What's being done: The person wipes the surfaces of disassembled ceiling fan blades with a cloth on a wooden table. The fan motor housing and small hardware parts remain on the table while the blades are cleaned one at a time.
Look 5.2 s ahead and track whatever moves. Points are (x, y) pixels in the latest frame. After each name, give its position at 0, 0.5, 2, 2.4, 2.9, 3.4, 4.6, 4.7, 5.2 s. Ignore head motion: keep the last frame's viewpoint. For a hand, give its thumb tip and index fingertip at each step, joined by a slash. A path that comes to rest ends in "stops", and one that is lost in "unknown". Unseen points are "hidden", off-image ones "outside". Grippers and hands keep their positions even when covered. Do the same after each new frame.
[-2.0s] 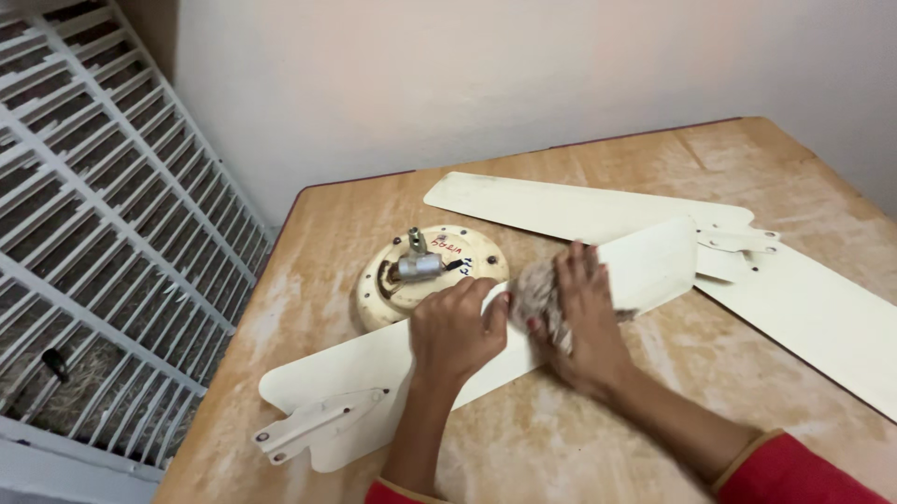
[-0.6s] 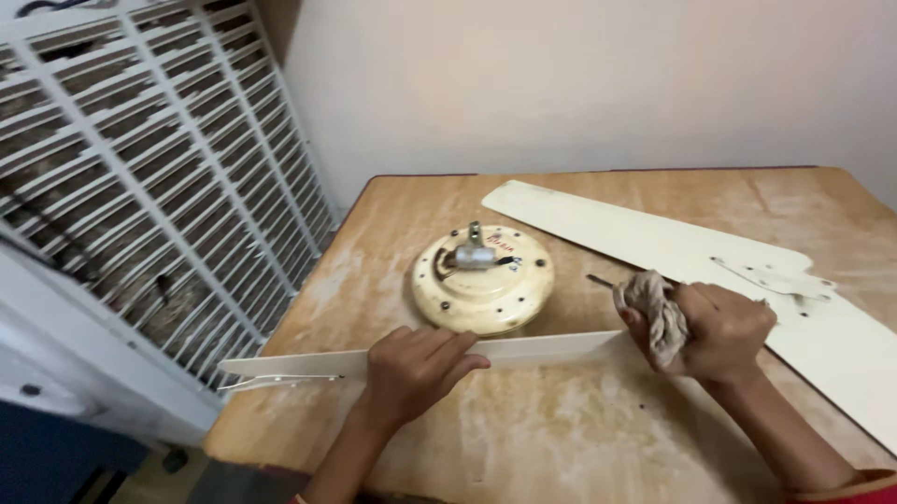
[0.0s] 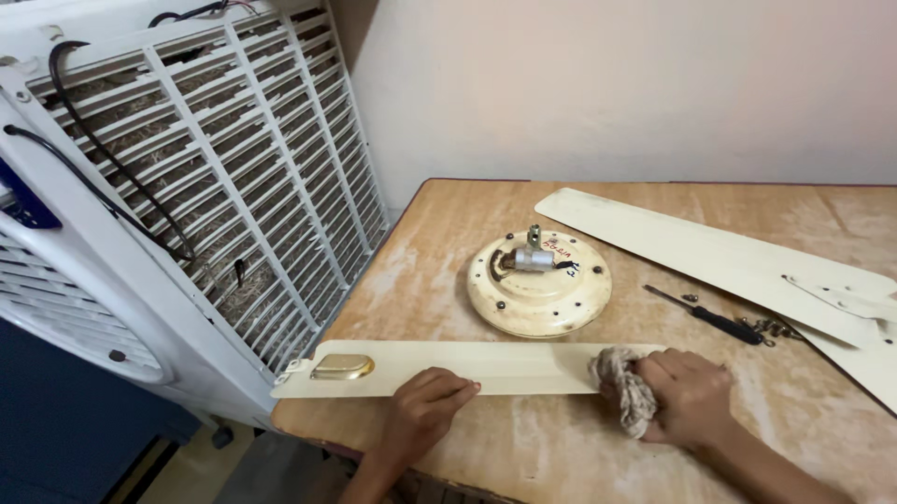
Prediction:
crumpled beige cloth: (628, 389) (618, 390) outside outside outside outside (829, 303) (817, 308) (890, 328)
cream fan blade with gold ornament: (476, 368) (468, 367) (458, 368) stops
cream fan blade with gold ornament: (708, 256) (708, 256) (713, 251) (735, 242) (876, 102) outside (801, 282) (791, 286) (808, 311)
left hand: (455, 399)/(473, 386) (466, 413)/(469, 398) (790, 319)/(815, 292) (809, 303)/(833, 279) (769, 194)/(757, 205) (745, 216)/(748, 208) (620, 252)/(584, 201) (618, 254)/(578, 202) (613, 267)/(577, 232)
right hand: (615, 395)/(643, 378) (601, 398)/(638, 393) outside outside outside (871, 269)/outside (819, 322)/(824, 286) (817, 325)/(816, 290) (856, 340)/(847, 310)

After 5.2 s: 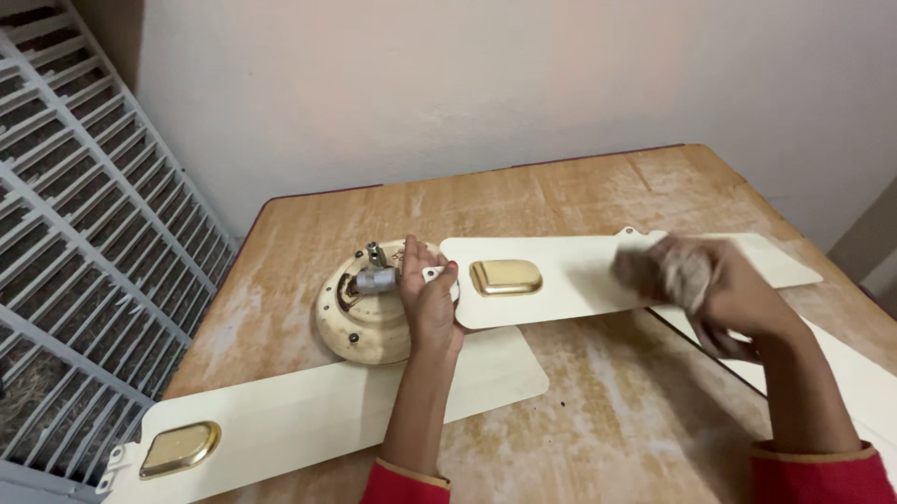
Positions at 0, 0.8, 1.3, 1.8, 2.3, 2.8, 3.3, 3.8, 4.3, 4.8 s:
crumpled beige cloth: (676, 273) (557, 267) (602, 285) (590, 305) (564, 329) (558, 371) (556, 414) (637, 330) (588, 333) (593, 335)
cream fan blade with gold ornament: (617, 273) (695, 284) (697, 308) (694, 323) (686, 319) (689, 330) (689, 329) (684, 316) (691, 325) (695, 327)
left hand: (454, 267)/(415, 236) (532, 300)/(530, 270) (535, 345)/(516, 329) (555, 358)/(530, 338) (579, 453)/(521, 353) (590, 465)/(521, 354) (572, 467)/(521, 347) (585, 475)/(521, 351) (585, 471)/(519, 353) (590, 468)/(525, 351)
right hand: (656, 289)/(644, 264) (555, 306)/(554, 258) (603, 279)/(585, 249) (579, 317)/(586, 276) (559, 345)/(568, 319) (577, 403)/(567, 381) (585, 458)/(563, 435) (652, 354)/(651, 347) (611, 364)/(621, 371) (607, 361)/(603, 349)

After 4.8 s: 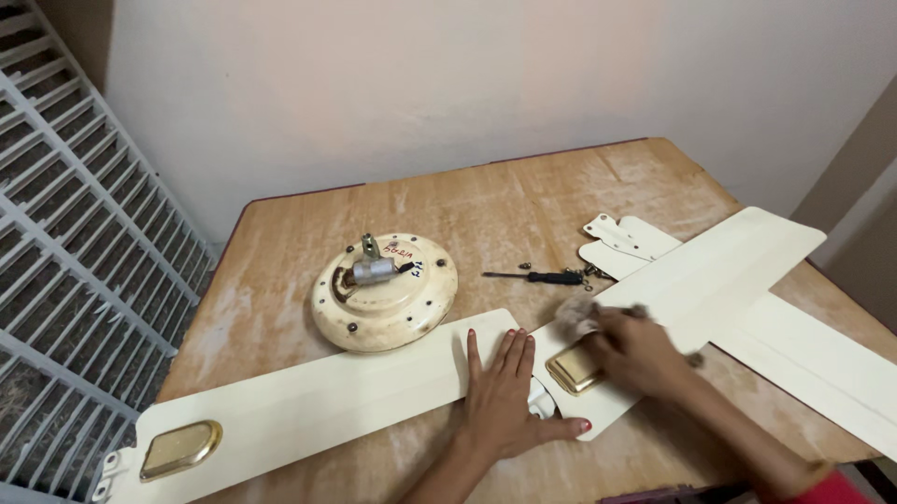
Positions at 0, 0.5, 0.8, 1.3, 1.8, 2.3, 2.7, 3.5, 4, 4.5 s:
crumpled beige cloth: (582, 316) (552, 385) (611, 351) (600, 334) (632, 284) (628, 316) (700, 262) (681, 303) (774, 227) (691, 240)
cream fan blade with gold ornament: (676, 301) (676, 309) (686, 299) (694, 313) (678, 319) (677, 307) (664, 321) (672, 311) (674, 315) (668, 308)
left hand: (586, 436)/(520, 333) (550, 456)/(528, 336) (568, 458)/(533, 341) (605, 447)/(589, 374) (630, 403)/(597, 392) (626, 390)/(622, 382) (624, 392)/(614, 393) (691, 379)/(675, 357) (686, 383)/(670, 372) (690, 378)/(676, 370)
right hand: (596, 340)/(591, 330) (567, 441)/(546, 418) (619, 366)/(617, 363) (613, 362)/(609, 342) (649, 308)/(639, 296) (633, 354)/(628, 326) (692, 290)/(695, 276) (684, 334)/(695, 332) (762, 241)/(768, 233) (701, 260)/(695, 258)

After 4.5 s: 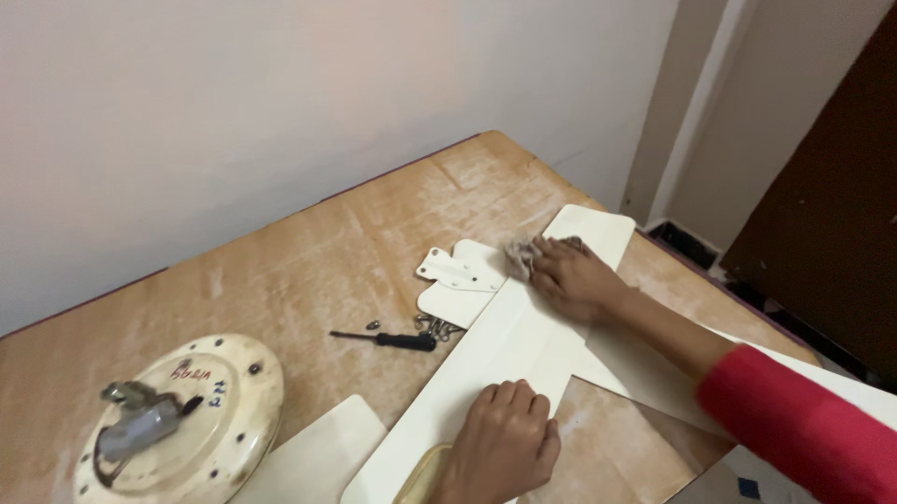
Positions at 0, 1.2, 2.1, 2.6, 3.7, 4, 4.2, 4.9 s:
crumpled beige cloth: (524, 256) (574, 227) (544, 252) (474, 349) (589, 227) (516, 338) (522, 344) (413, 417)
cream fan blade with gold ornament: (512, 350) (514, 353) (507, 349) (517, 335) (513, 351) (514, 356) (503, 365) (496, 371)
left hand: (549, 428)/(534, 421) (548, 431)/(534, 422) (537, 431)/(519, 420) (539, 425)/(518, 429) (540, 438)/(522, 437) (540, 435)/(525, 437) (524, 456)/(525, 433) outside/(417, 452)
right hand: (537, 277)/(534, 271) (568, 242)/(572, 231) (554, 272)/(552, 269) (504, 371)/(503, 374) (574, 242)/(588, 233) (528, 376)/(520, 360) (534, 377)/(530, 354) (436, 439)/(428, 428)

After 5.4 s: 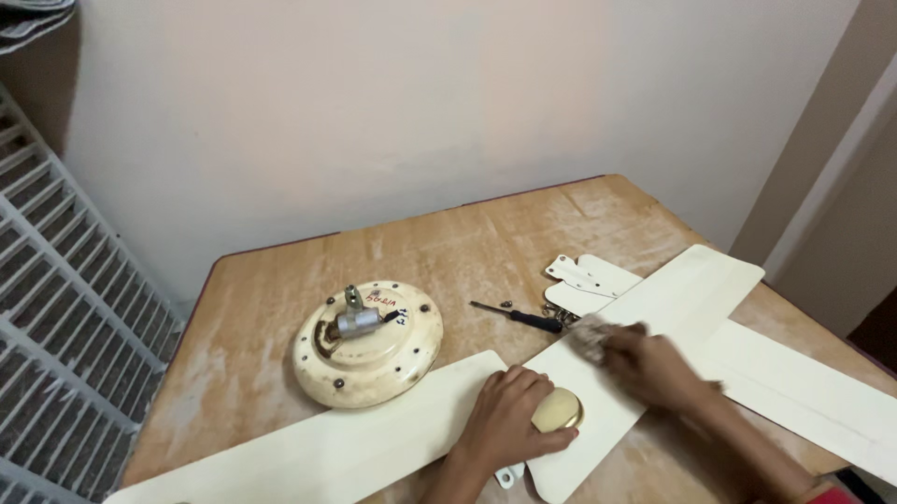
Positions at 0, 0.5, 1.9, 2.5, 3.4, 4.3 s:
crumpled beige cloth: (590, 336) (622, 332) (482, 443) (495, 407) (599, 483) (616, 291)
cream fan blade with gold ornament: (645, 343) (636, 351) (621, 348) (629, 345) (648, 344) (647, 343)
left hand: (569, 435)/(550, 393) (564, 435)/(546, 385) (488, 386)/(487, 383) (488, 389)/(490, 385) (607, 471)/(590, 410) (611, 442)/(593, 420)
right hand: (610, 361)/(603, 352) (631, 352)/(630, 349) (497, 474)/(495, 469) (505, 442)/(502, 429) (619, 490)/(619, 484) (632, 320)/(626, 312)

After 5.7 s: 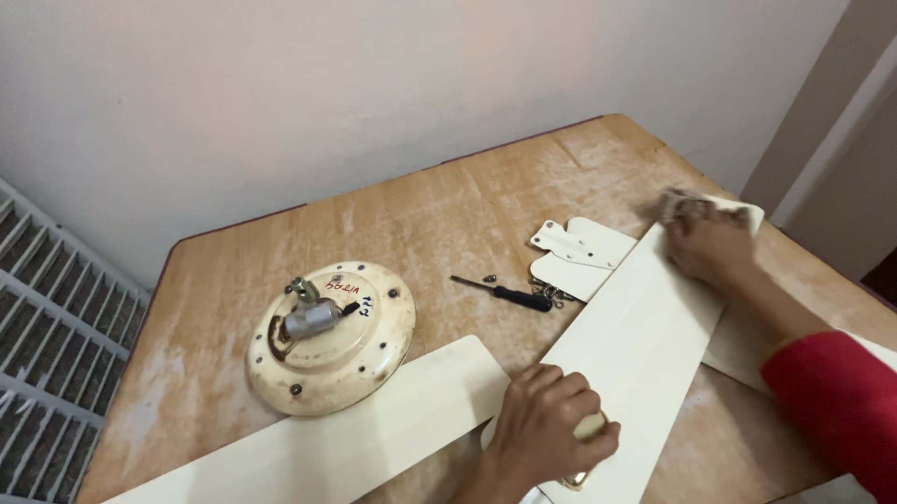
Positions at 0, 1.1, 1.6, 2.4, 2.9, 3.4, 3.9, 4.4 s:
crumpled beige cloth: (684, 209) (594, 393) (655, 364) (624, 330) (681, 332) (648, 445) (680, 446) (578, 421)
cream fan blade with gold ornament: (642, 336) (665, 335) (663, 334) (682, 340) (707, 317) (708, 359) (697, 381) (674, 370)
left hand: (611, 425)/(588, 420) (578, 378)/(568, 376) (574, 397)/(542, 372) (536, 371)/(549, 348) (403, 361)/(455, 343) (524, 480)/(504, 432) (526, 481)/(488, 390) outside/(439, 400)
right hand: (669, 221)/(686, 208) (607, 438)/(603, 420) (657, 395)/(655, 343) (648, 365)/(622, 332) (676, 341)/(692, 319) (634, 443)/(660, 421) (651, 466)/(658, 421) (582, 385)/(574, 340)

